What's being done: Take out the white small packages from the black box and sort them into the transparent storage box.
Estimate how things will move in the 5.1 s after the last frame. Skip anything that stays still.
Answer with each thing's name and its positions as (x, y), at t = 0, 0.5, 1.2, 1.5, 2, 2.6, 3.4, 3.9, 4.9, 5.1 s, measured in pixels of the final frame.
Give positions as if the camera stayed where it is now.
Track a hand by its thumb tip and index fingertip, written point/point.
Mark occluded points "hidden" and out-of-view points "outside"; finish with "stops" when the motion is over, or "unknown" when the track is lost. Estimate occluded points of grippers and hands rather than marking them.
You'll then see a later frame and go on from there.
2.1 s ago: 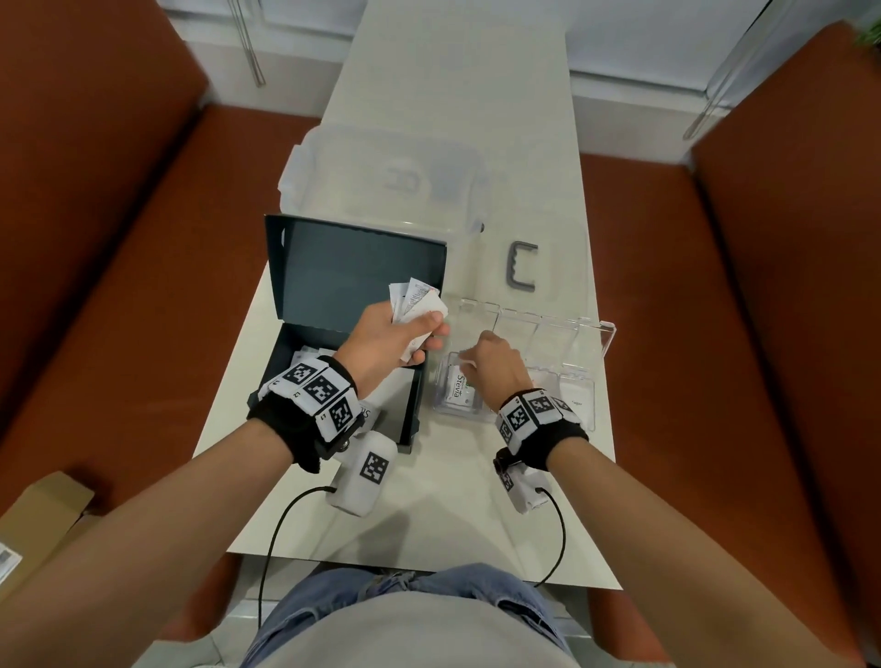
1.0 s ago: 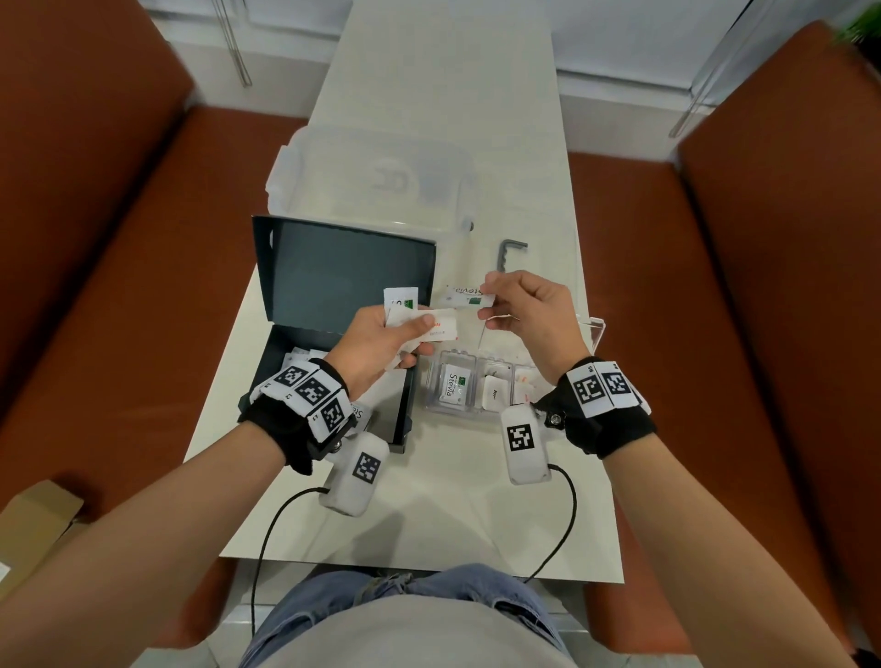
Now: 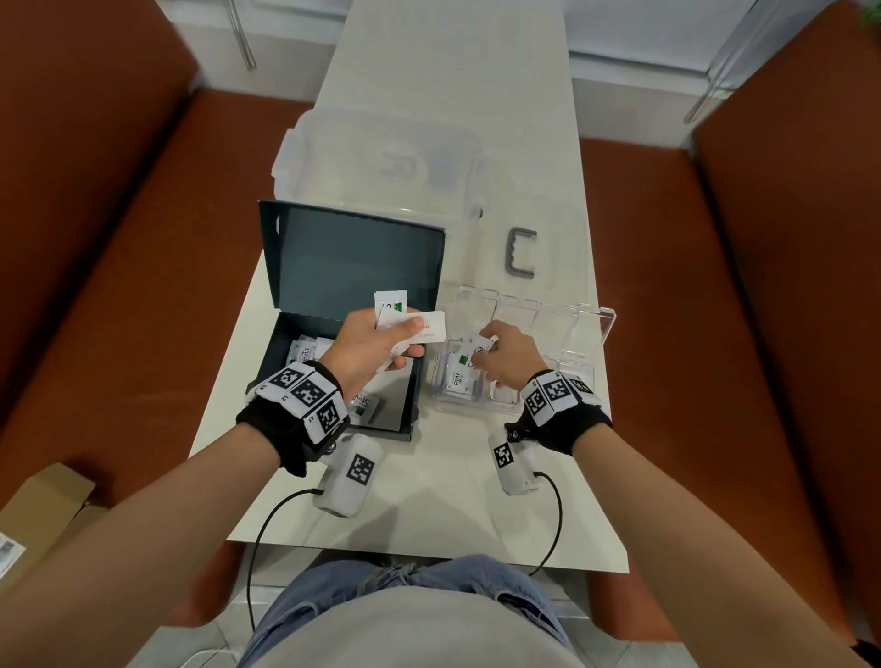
bunch of mixed white packets: (407, 321) (406, 321) (403, 318) (404, 319) (408, 323) (452, 309) (458, 319) (450, 322) (502, 327) (488, 326)
white and green Stevia packet: (472, 351) (462, 371) (459, 376) stops
white packet with red print: (427, 326) (424, 326) (420, 325) (421, 324) (425, 330) (489, 342) (537, 386) (533, 386) (542, 386) (542, 386)
small white packet: hidden hidden hidden hidden hidden hidden hidden hidden (531, 324) (565, 339)
white and green Stevia packet: (391, 303) (388, 303) (386, 301) (387, 302) (391, 306) (451, 300) (458, 312) (451, 315) hidden hidden
left hand: (418, 320)/(420, 318) (415, 318)/(418, 316) (412, 317)/(415, 316) (413, 317)/(416, 316) (417, 322)/(419, 322) (472, 324)/(477, 323) (476, 335)/(484, 335) (468, 334)/(476, 339) (507, 321)/(525, 318) (490, 321)/(511, 318)
right hand: (474, 357)/(478, 342) (472, 359)/(471, 357) (467, 356)/(466, 345) (463, 366)/(453, 345) (451, 366)/(455, 345) (489, 323)/(479, 307) (548, 376)/(539, 371) (534, 378)/(533, 365) (543, 316)/(559, 310) (562, 337)/(562, 335)

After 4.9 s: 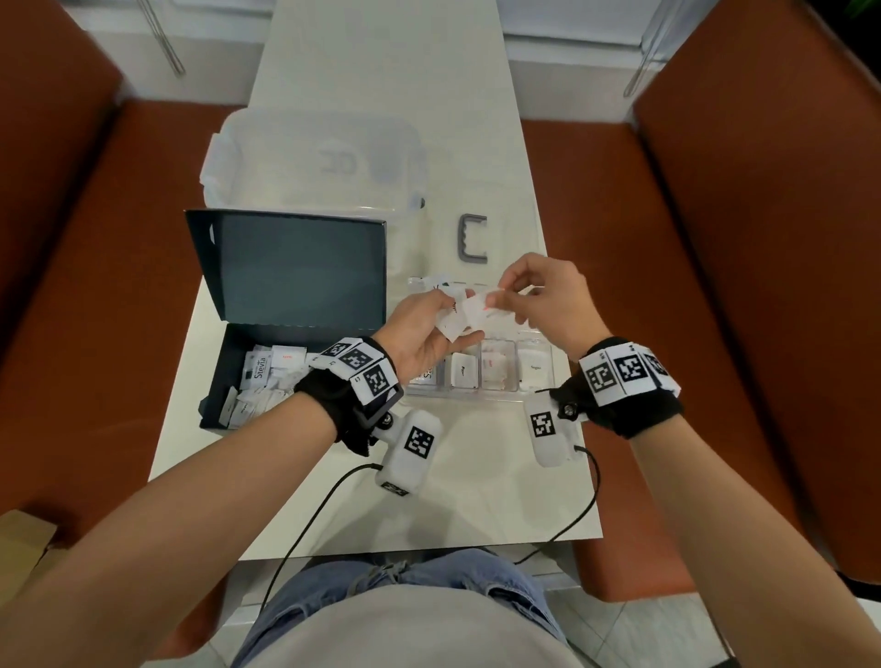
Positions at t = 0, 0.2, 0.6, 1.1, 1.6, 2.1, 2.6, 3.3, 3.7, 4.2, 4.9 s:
bunch of mixed white packets: (450, 314) (438, 314) (433, 324) (426, 328) (418, 331) stops
small white packet: (478, 307) (516, 319) (494, 353) (491, 359) (490, 366) hidden hidden hidden hidden hidden hidden
left hand: (455, 307)/(472, 302) (439, 310)/(459, 304) (434, 319)/(451, 315) (426, 323)/(446, 317) (417, 326)/(437, 322) (411, 328)/(431, 323) (414, 328)/(434, 323) stops
right hand: (488, 298)/(502, 290) (512, 318)/(512, 316) (506, 342)/(498, 339) (505, 346)/(498, 345) (492, 362)/(495, 343) (492, 362)/(494, 362) (497, 372)/(495, 369) (496, 362)/(493, 372) (503, 370)/(498, 371) (503, 368)/(492, 364) (495, 372)/(482, 363)

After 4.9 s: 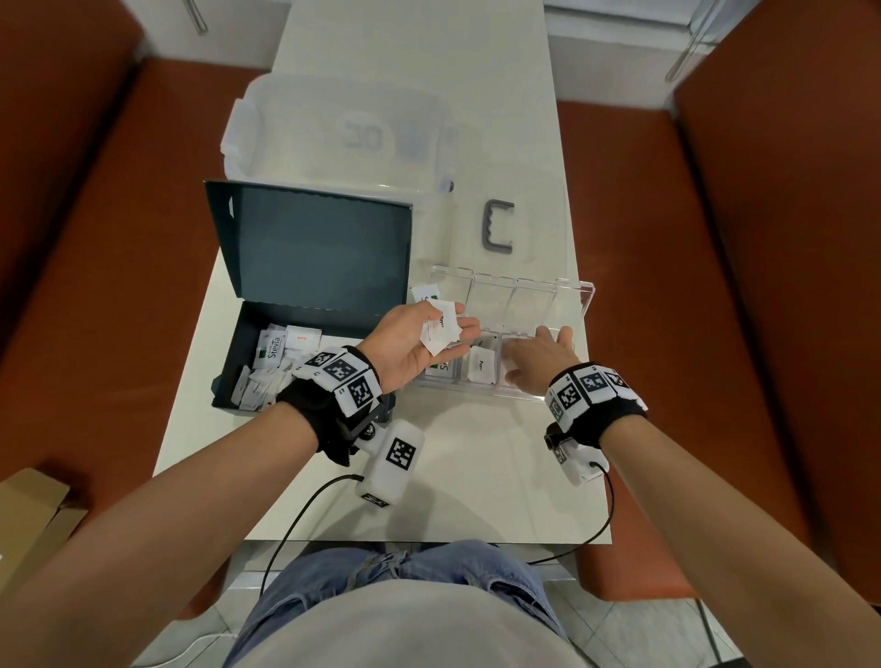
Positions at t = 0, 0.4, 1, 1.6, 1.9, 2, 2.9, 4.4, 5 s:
right hand: (513, 369)/(501, 358) (504, 371)/(498, 359) (505, 376)/(505, 361) (505, 374)/(502, 344) (506, 379)/(509, 357) (508, 379)/(513, 366) (514, 367)/(517, 368) (500, 372)/(513, 358) (533, 346)/(528, 344)

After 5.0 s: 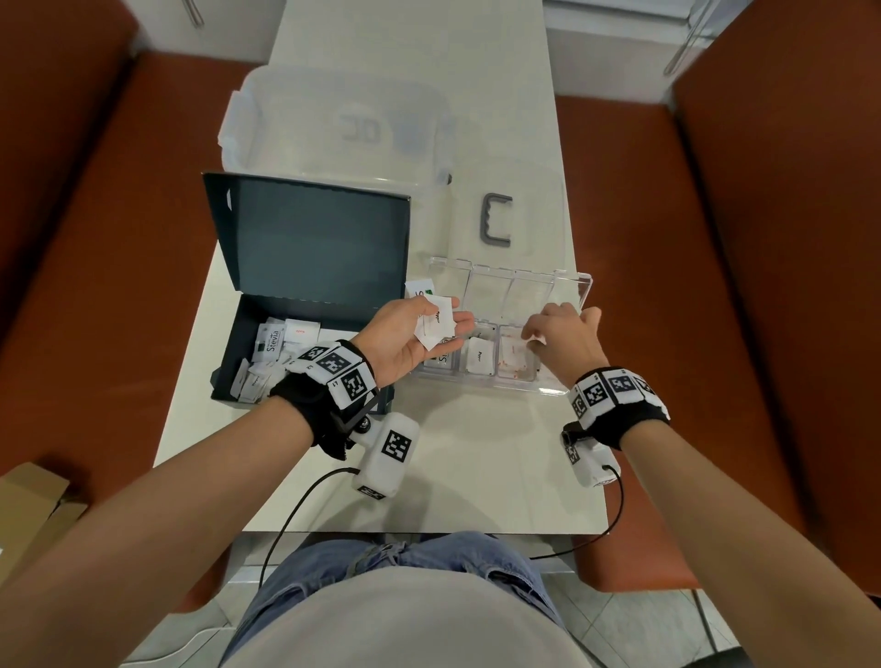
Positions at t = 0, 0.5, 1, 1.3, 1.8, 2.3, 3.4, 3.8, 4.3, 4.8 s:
white packet with dark print: hidden hidden hidden hidden hidden hidden (507, 321) (479, 348) (480, 355) (480, 355)
white packet with red print: hidden hidden hidden hidden hidden hidden (452, 317) (439, 326) (440, 325) (491, 303)
white and green Stevia packet: hidden hidden hidden hidden hidden hidden (425, 285) (413, 293) (420, 294) (448, 288)
left hand: (434, 313)/(455, 306) (436, 313)/(457, 308) (443, 314)/(463, 309) (435, 313)/(456, 305) (433, 311)/(454, 304) (431, 308)/(453, 303) (452, 307)/(459, 299) (438, 313)/(447, 307) (424, 290)/(454, 303) (467, 308)/(483, 303)
right hand: (531, 338)/(526, 336) (503, 361)/(503, 354) (504, 372)/(513, 345) (506, 366)/(514, 342) (498, 371)/(513, 338) (517, 340)/(522, 329) (525, 306)/(517, 304) (495, 333)/(486, 333) (491, 334)/(486, 325) (504, 298)/(507, 290)

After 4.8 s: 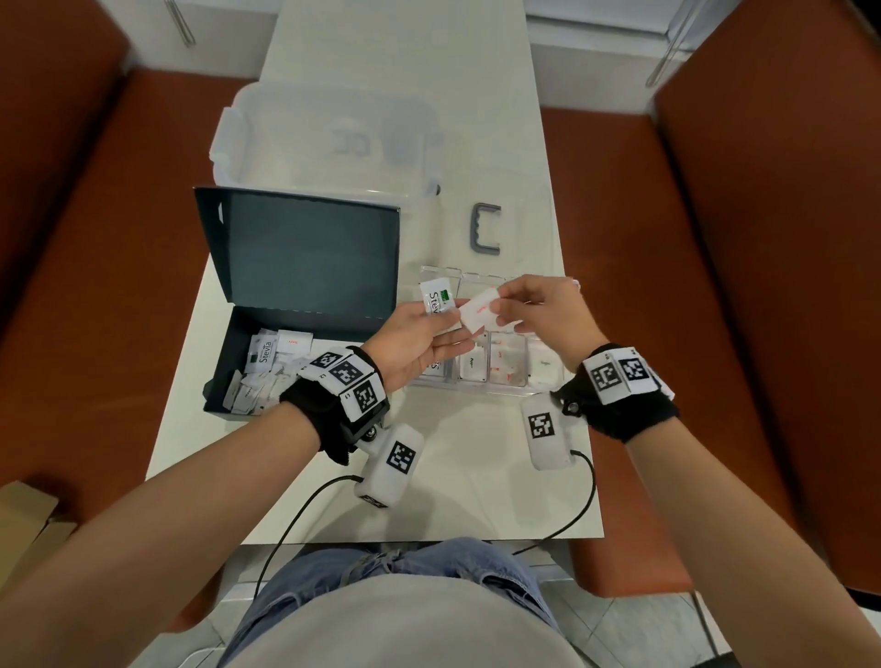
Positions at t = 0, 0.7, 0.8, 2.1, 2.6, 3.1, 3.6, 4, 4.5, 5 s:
white packet with red print: (480, 310) (509, 335) (510, 335) (500, 360) (507, 362) stops
white and green Stevia packet: (438, 296) (423, 305) (422, 303) (421, 307) (461, 313) (437, 329) (429, 356) stops
left hand: (457, 315)/(473, 310) (442, 320)/(457, 318) (442, 320)/(457, 316) (440, 315)/(456, 315) (471, 333)/(491, 328) (409, 311)/(415, 303) (401, 332)/(414, 329) (387, 333)/(396, 333) (260, 368)/(256, 361) (294, 397)/(270, 355)
right hand: (493, 305)/(496, 297) (526, 333)/(514, 330) (529, 333)/(521, 330) (512, 340)/(506, 337) (489, 296)/(480, 277) (456, 310)/(447, 312) (452, 337)/(446, 338) (420, 314)/(409, 315) (321, 366)/(334, 369) (281, 381)/(295, 378)

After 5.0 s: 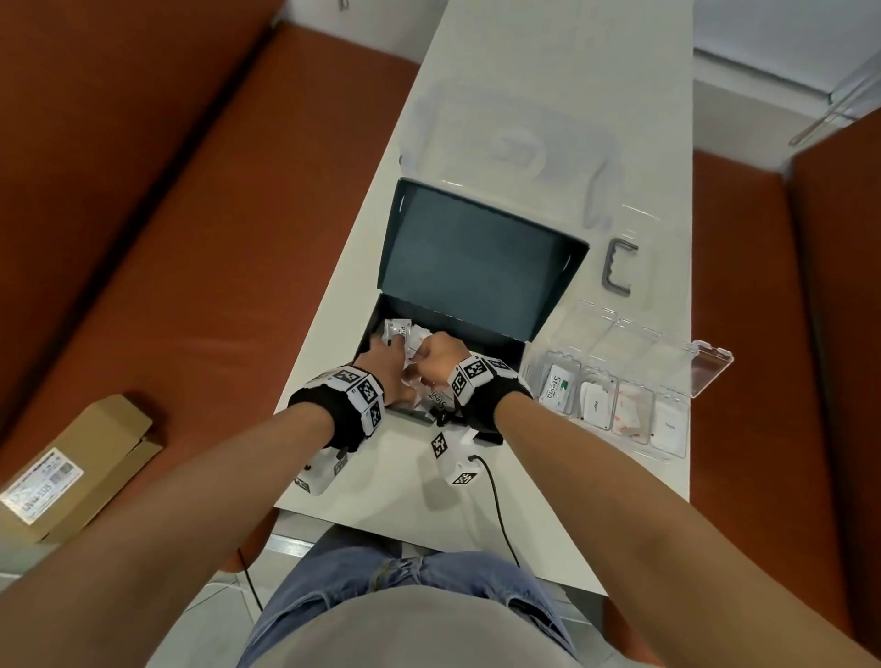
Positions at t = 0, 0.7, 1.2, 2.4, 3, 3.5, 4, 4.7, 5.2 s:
bunch of white packets with orange print: hidden (430, 331) (551, 317) (610, 346) (595, 358) (588, 363) (588, 359) (595, 361) (608, 351)
white packet with orange print: hidden hidden hidden (664, 370) (648, 411) (635, 416) (628, 411) (660, 425) (660, 425)
left hand: (415, 395)/(396, 346) (426, 331)/(429, 304) (560, 306)/(570, 314) (623, 370)/(627, 344) (607, 379)/(599, 352) (599, 382)/(592, 356) (597, 379)/(591, 353) (605, 380)/(599, 355) (624, 379)/(624, 353)
right hand: (407, 376)/(417, 375) (471, 323)/(469, 318) (570, 322)/(561, 301) (650, 360)/(649, 340) (648, 397)/(654, 393) (625, 406)/(631, 400) (620, 418)/(621, 417) (656, 371)/(645, 372) (675, 363)/(680, 351)

